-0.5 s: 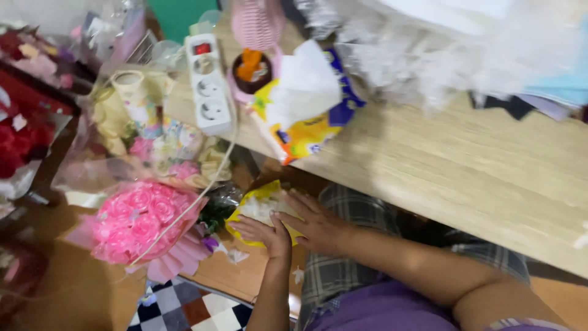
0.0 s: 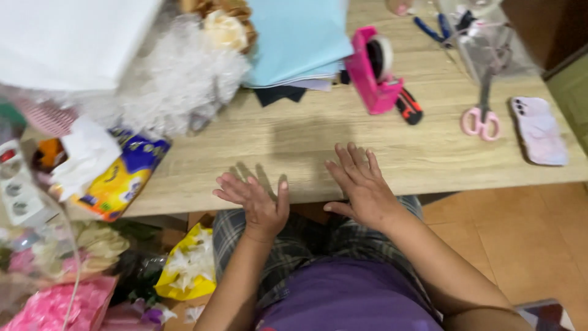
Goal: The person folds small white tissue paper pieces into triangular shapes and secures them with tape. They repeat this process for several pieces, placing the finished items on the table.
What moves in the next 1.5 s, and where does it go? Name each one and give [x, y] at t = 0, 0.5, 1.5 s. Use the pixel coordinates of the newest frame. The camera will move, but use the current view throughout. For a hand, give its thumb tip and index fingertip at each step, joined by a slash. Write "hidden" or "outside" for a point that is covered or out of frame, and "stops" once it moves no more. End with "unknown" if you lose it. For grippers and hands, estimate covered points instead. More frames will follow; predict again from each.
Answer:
left hand: [286, 183]/[250, 174] [319, 164]/[296, 135] [439, 218]/[442, 185]
right hand: [323, 209]/[327, 162] [384, 187]/[391, 153] [446, 246]/[468, 206]

